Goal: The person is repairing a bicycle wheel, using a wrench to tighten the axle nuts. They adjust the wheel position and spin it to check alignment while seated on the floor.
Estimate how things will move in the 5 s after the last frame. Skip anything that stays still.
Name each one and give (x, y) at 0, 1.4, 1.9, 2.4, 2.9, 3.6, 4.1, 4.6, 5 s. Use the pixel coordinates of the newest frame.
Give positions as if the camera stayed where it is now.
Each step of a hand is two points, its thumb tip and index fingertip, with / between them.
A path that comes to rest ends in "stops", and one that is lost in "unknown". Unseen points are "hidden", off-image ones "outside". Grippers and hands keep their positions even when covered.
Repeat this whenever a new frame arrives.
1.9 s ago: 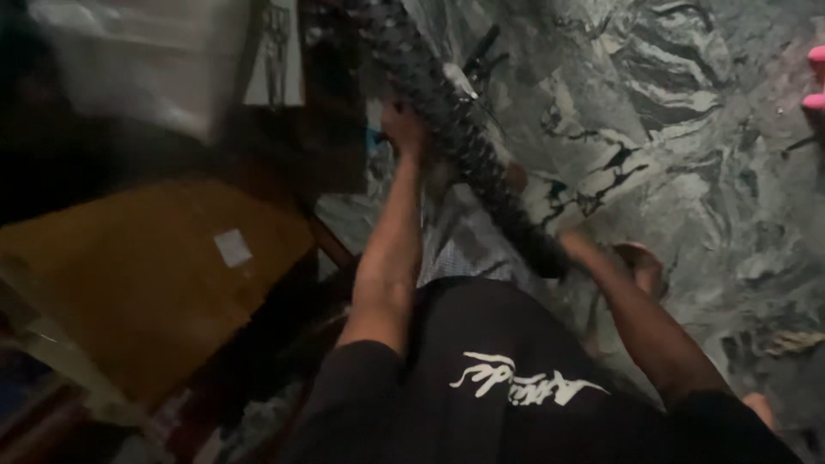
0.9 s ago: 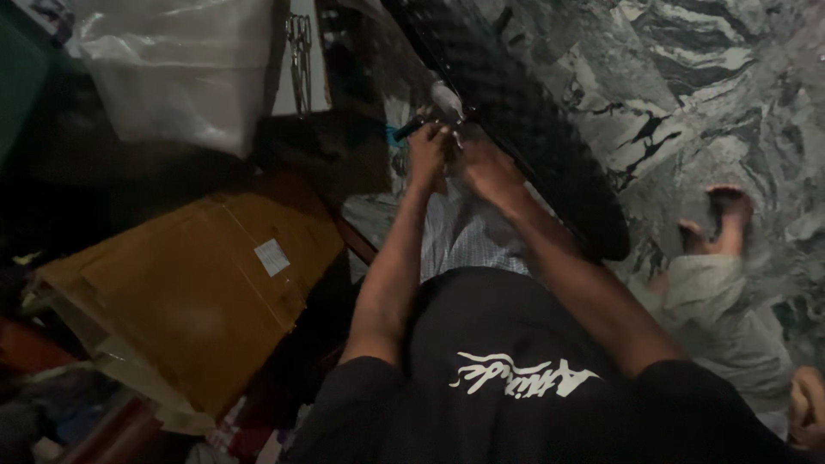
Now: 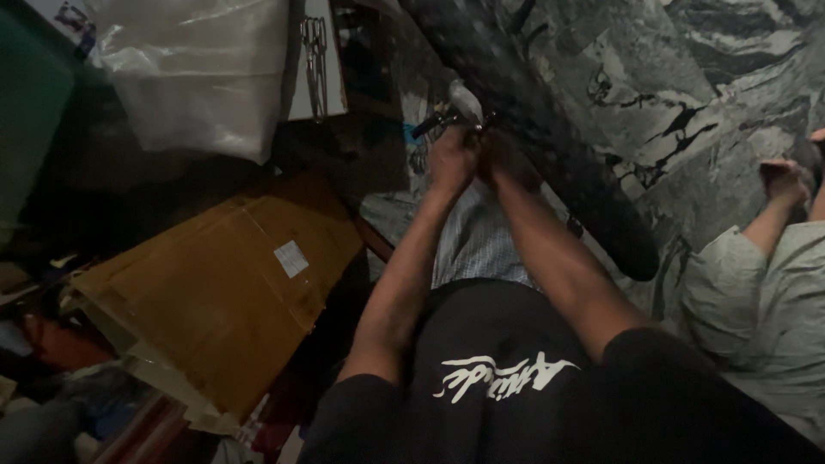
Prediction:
right hand: (474, 143)/(476, 139) (482, 152)/(486, 150) (477, 164)/(480, 141) (486, 157)/(490, 146) (483, 151)/(481, 142) (478, 155)/(485, 150) (477, 147)/(479, 141) (476, 143)/(478, 135) (478, 158)/(482, 141)

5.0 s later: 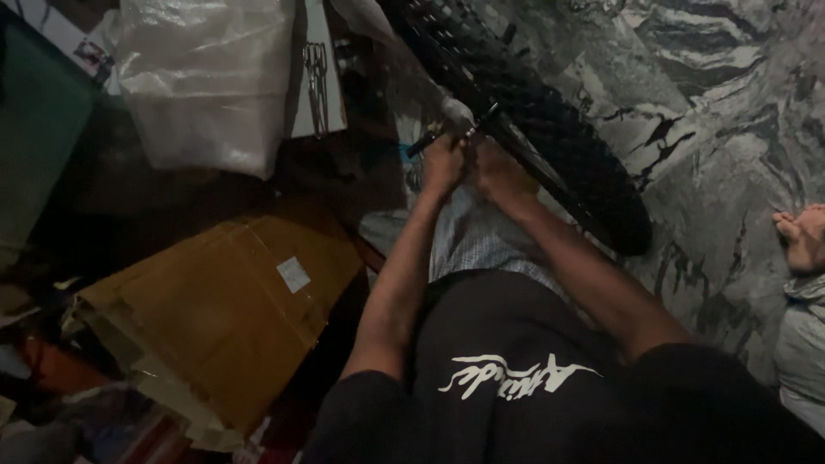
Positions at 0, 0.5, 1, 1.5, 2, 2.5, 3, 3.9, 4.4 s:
silver wrench: (472, 144) (474, 144) (476, 144) (472, 139) (473, 143) (474, 138) (470, 145) (593, 136) (538, 96)
left hand: (462, 139)/(461, 135) (466, 137)/(466, 129) (471, 136)/(471, 129) (463, 136)/(463, 130) (468, 136)/(469, 126) (469, 138)/(469, 130) (457, 144)/(458, 133) (451, 100)/(455, 110) (476, 112)/(482, 122)
right hand: (472, 160)/(475, 145) (474, 150)/(477, 145) (473, 150)/(473, 142) (476, 163)/(478, 151) (475, 153)/(480, 151) (475, 157)/(475, 149) (473, 165)/(470, 159) (590, 141)/(594, 142) (519, 107)/(524, 100)

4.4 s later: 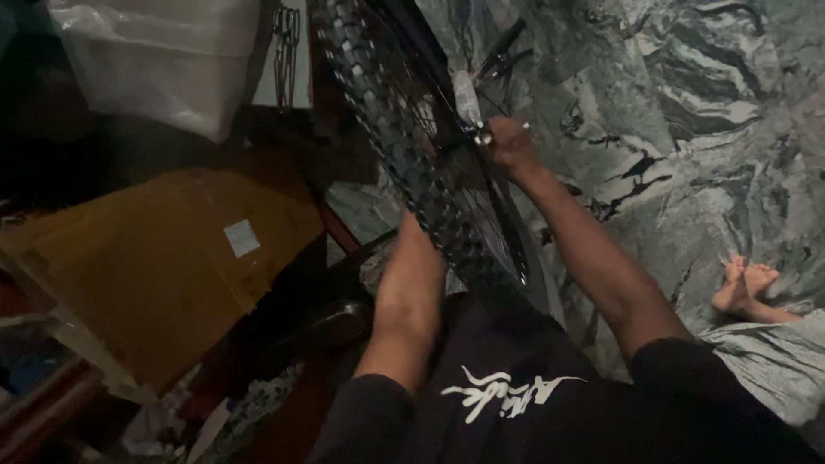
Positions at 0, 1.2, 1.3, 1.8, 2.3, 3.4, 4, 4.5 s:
silver wrench: (505, 133) (498, 137) (501, 133) (487, 132) (491, 138) (491, 134) (502, 132) (495, 133)
right hand: (484, 139)/(491, 132) (499, 153)/(499, 150) (498, 145)/(500, 140) (483, 125)/(483, 117) (496, 140)/(487, 117) (490, 129)/(495, 132) (505, 115)/(504, 143) (494, 117)/(496, 133)

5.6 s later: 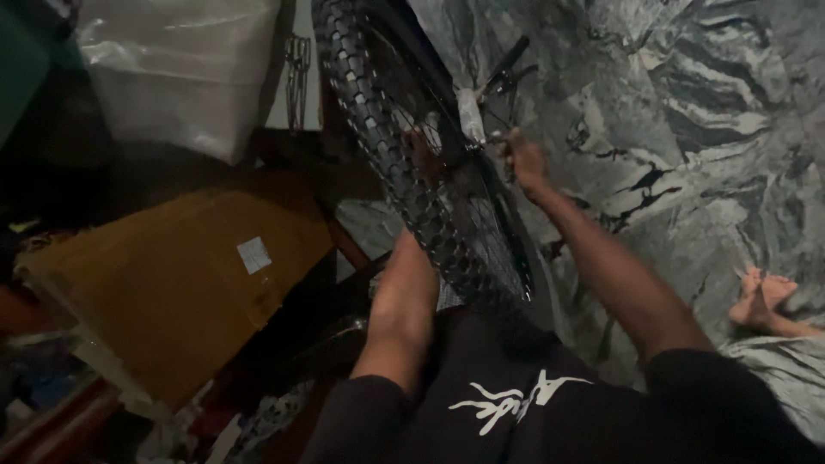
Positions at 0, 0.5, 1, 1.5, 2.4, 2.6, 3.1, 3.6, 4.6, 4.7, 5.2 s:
silver wrench: (508, 150) (468, 177) (430, 204) (438, 189) (423, 213) (424, 217) (461, 202) (430, 191) (442, 185) (445, 182) (418, 201)
left hand: (432, 136)/(437, 144) (417, 129)/(421, 136) (441, 112)/(438, 123) (445, 100)/(446, 115) (445, 101)/(448, 112) (451, 100)/(449, 113) (451, 105)/(448, 107) (422, 112)/(423, 107) (434, 189)/(429, 182) (433, 191)/(429, 181) (416, 193)/(421, 184)
right hand: (518, 130)/(504, 154) (536, 290)/(542, 286) (426, 217)/(433, 215) (426, 190)/(432, 190) (419, 258)/(420, 242) (415, 244)/(411, 245) (455, 198)/(454, 206) (422, 197)/(424, 188) (434, 197)/(441, 185) (435, 196)/(442, 184) (416, 212)/(423, 198)

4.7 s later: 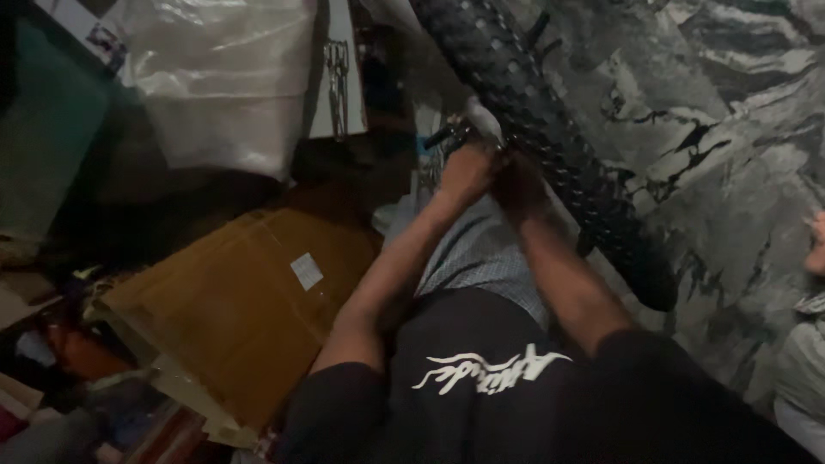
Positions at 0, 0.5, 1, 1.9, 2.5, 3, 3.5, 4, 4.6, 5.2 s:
silver wrench: (503, 157) (493, 171) (511, 179) (492, 172) (511, 180) (511, 180) (510, 182) (505, 175) stops
right hand: (494, 173)/(500, 160) (493, 182)/(497, 167) (514, 206)/(520, 190) (491, 190)/(494, 173) (514, 210)/(522, 201) (527, 209)/(525, 207) (517, 206)/(521, 199) (516, 202)/(517, 192) (516, 203)/(518, 187) (505, 179)/(517, 192)

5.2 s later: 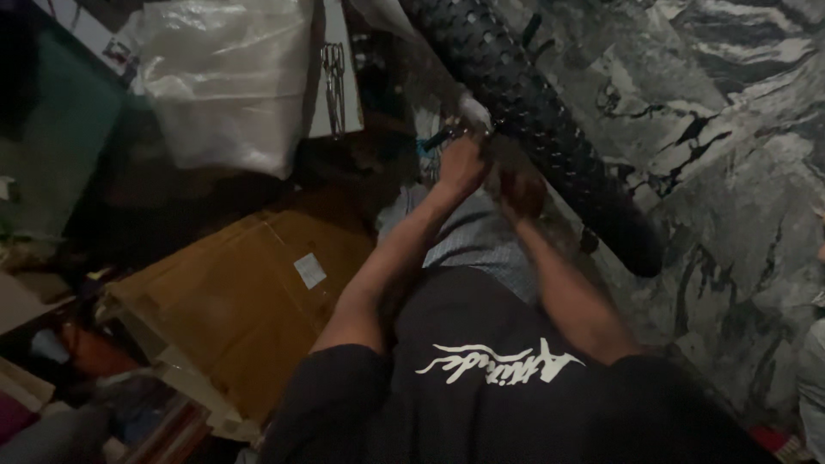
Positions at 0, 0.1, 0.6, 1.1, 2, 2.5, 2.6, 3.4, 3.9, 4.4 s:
black knobby bicycle wheel: (531, 119) (531, 119) (525, 123) (524, 125) (526, 140) (526, 140) (526, 140) (573, 171) (507, 130) (507, 130)
silver wrench: (498, 165) (497, 168) (493, 189) (635, 269) (613, 196) (639, 182) (642, 181) (582, 132) (553, 94) (540, 106)
left hand: (484, 153)/(483, 141) (486, 155)/(483, 145) (445, 78)/(444, 77) (462, 83)/(452, 63) (519, 198)/(516, 196) (546, 223)/(554, 211) (555, 232)/(565, 212) (668, 224)/(569, 208) (461, 132)/(456, 136) (449, 111)/(450, 126)
right hand: (498, 169)/(511, 183) (498, 173)/(507, 183) (502, 196)/(501, 194) (613, 265)/(614, 266) (600, 193)/(594, 188) (649, 188)/(639, 184) (644, 191)/(635, 186) (589, 122)/(588, 143) (553, 73)/(557, 107) (544, 93)/(540, 117)

